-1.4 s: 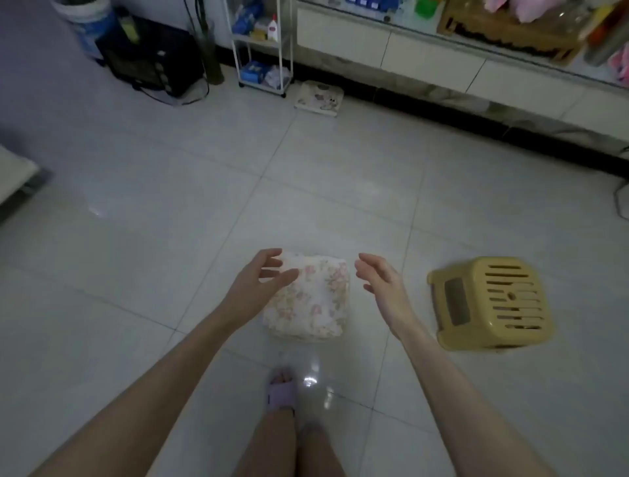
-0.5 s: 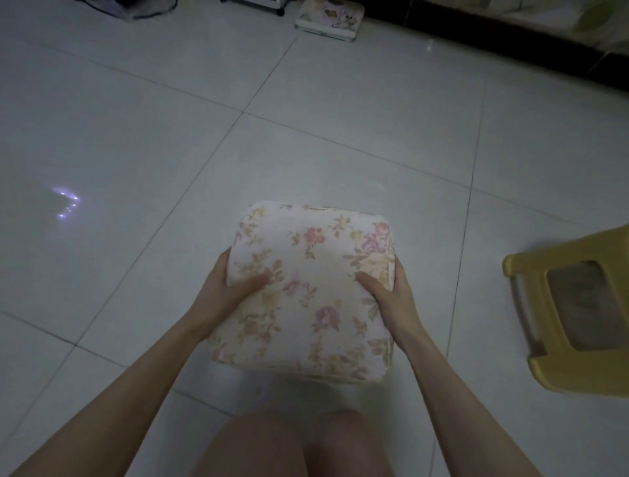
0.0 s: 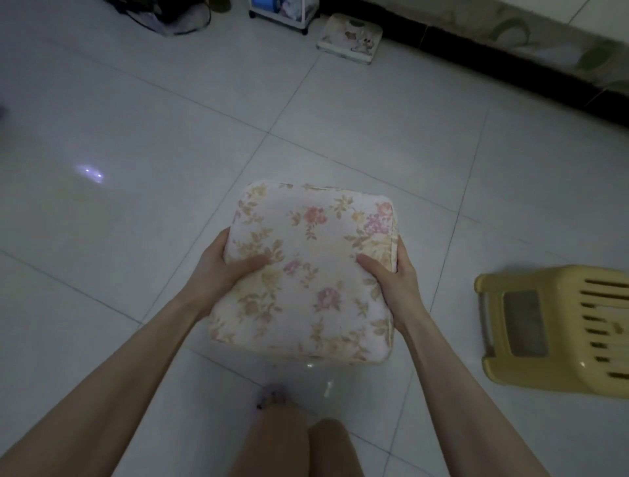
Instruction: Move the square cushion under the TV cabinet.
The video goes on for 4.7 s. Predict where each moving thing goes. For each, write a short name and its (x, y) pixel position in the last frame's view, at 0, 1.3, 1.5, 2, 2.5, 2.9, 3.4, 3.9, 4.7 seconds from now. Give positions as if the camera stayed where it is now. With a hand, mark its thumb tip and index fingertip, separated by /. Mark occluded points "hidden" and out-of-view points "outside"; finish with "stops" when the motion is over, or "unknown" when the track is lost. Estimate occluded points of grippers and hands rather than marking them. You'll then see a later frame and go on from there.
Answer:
square floral cushion: (307, 270) outside outside outside (314, 0) (318, 53) (317, 70) (318, 76) (318, 76)
left hand: (267, 255)/(250, 226) outside outside outside outside outside outside outside outside
right hand: (357, 258)/(376, 227) outside outside outside outside outside (333, 3)/outside outside outside

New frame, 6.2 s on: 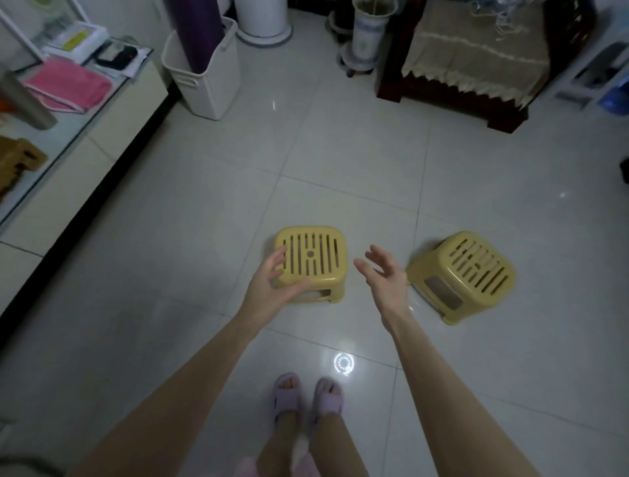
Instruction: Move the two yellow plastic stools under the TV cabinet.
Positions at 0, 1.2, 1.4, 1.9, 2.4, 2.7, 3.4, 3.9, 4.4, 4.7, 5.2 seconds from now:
yellow plastic stool: (311, 259) (312, 260) (311, 260) (302, 247) (251, 209) (209, 223) (58, 361) outside (22, 404) (44, 395) (77, 383)
left hand: (309, 279)/(288, 245) (295, 254)/(281, 242) (292, 256)/(272, 243) (274, 238)/(243, 224) (211, 200)/(156, 191) (163, 233)/(84, 242) outside outside outside outside outside
right hand: (356, 259)/(369, 245) (332, 249)/(347, 241) (329, 251)/(338, 242) (324, 223)/(337, 211) (281, 154)/(296, 133) (235, 162)/(243, 132) outside outside outside outside (30, 378)/(32, 355)

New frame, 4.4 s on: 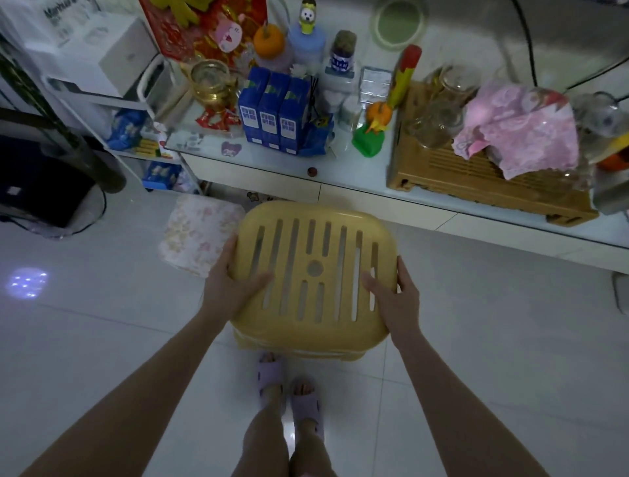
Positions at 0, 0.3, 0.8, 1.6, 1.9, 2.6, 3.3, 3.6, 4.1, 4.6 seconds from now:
yellow plastic stool: (314, 274) (310, 263) (307, 256) (302, 251) (303, 251) (298, 254) stops
left hand: (271, 271)/(234, 233) (274, 252)/(249, 223) (281, 254)/(264, 232) (277, 251)/(260, 231) (278, 251)/(260, 231) (283, 259)/(272, 239) (379, 426)/(357, 337) outside outside unknown
right hand: (362, 272)/(391, 254) (341, 256)/(363, 244) (326, 257)/(342, 247) (321, 254)/(337, 245) (320, 254)/(336, 245) (348, 252)/(362, 245) (481, 435)/(502, 414) outside unknown

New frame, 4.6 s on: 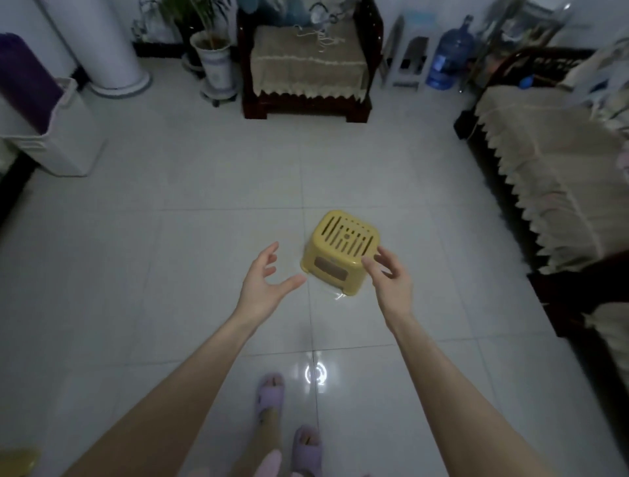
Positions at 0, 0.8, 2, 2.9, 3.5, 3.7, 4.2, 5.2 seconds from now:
yellow plastic stool: (341, 248) (341, 248) (345, 243) (342, 204) (302, 130) (284, 124) (201, 158) outside
left hand: (304, 274)/(279, 242) (354, 183)/(346, 163) (334, 227)/(328, 212) (325, 184)/(307, 167) (279, 111)/(242, 97) (263, 111)/(217, 102) (187, 160)/(119, 172) outside
right hand: (363, 256)/(377, 244) (394, 191)/(405, 193) (366, 234)/(380, 239) (364, 187)/(385, 190) (329, 103)/(352, 97) (310, 92)/(329, 82) (219, 112)/(225, 91) outside

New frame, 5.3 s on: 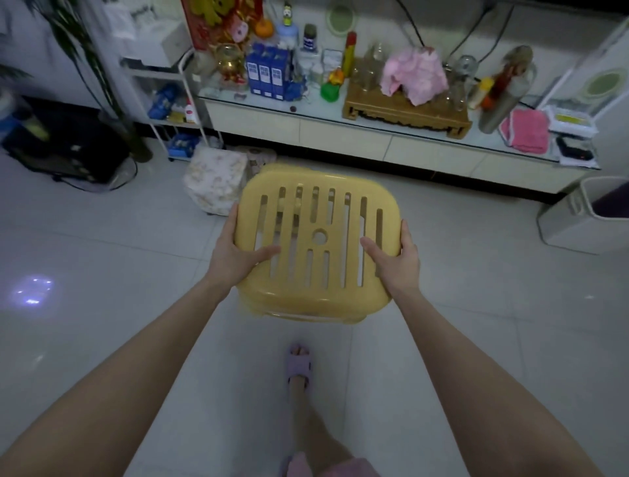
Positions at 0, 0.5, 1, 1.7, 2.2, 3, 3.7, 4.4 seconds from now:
yellow plastic stool: (318, 243) (271, 146) (261, 119) (278, 149) (283, 171) (284, 179) stops
left hand: (280, 244)/(238, 200) (240, 147)/(211, 112) (237, 116)/(222, 87) (259, 145)/(247, 132) (267, 169)/(253, 155) (269, 176)/(255, 164) (269, 158)/(261, 143) (288, 117)/(287, 99)
right hand: (364, 236)/(404, 218) (305, 139)/(333, 130) (288, 119)/(316, 118) (297, 146)/(317, 144) (299, 169)/(317, 167) (300, 177)/(318, 174) (308, 156)/(325, 160) (331, 125)/(350, 134)

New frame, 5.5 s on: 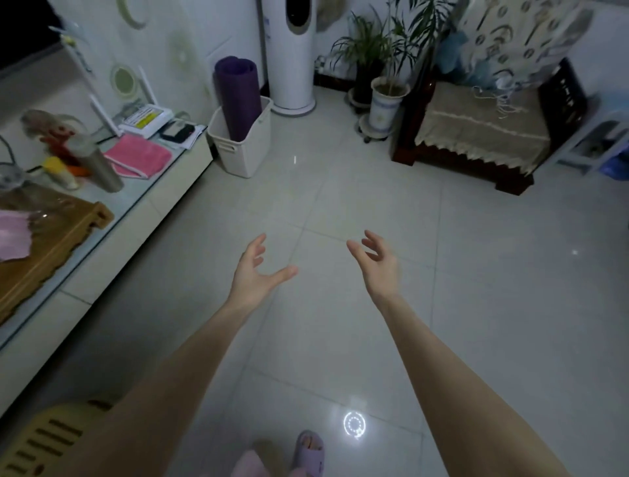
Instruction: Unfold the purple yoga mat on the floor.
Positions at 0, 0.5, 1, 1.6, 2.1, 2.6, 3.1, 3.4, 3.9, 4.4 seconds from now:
rolled purple yoga mat: (239, 96) (239, 96) (239, 96) (239, 96) (239, 96) (239, 96) (242, 97) (245, 110) (245, 115) (245, 106)
left hand: (294, 265)/(266, 233) (320, 151)/(297, 133) (319, 75)/(299, 63) (293, 28)/(271, 25) (255, 15)/(238, 15) (238, 20)/(220, 28) (235, 35)/(222, 54) (234, 56)/(223, 73) (233, 70)/(228, 79) (233, 60)/(230, 68)
right hand: (350, 239)/(363, 228) (361, 130)/(370, 129) (348, 62)/(355, 64) (308, 15)/(312, 19) outside/(265, 5) (237, 11)/(237, 16) (230, 30)/(226, 35) (228, 48)/(222, 50) (229, 59)/(226, 61) (232, 47)/(232, 45)

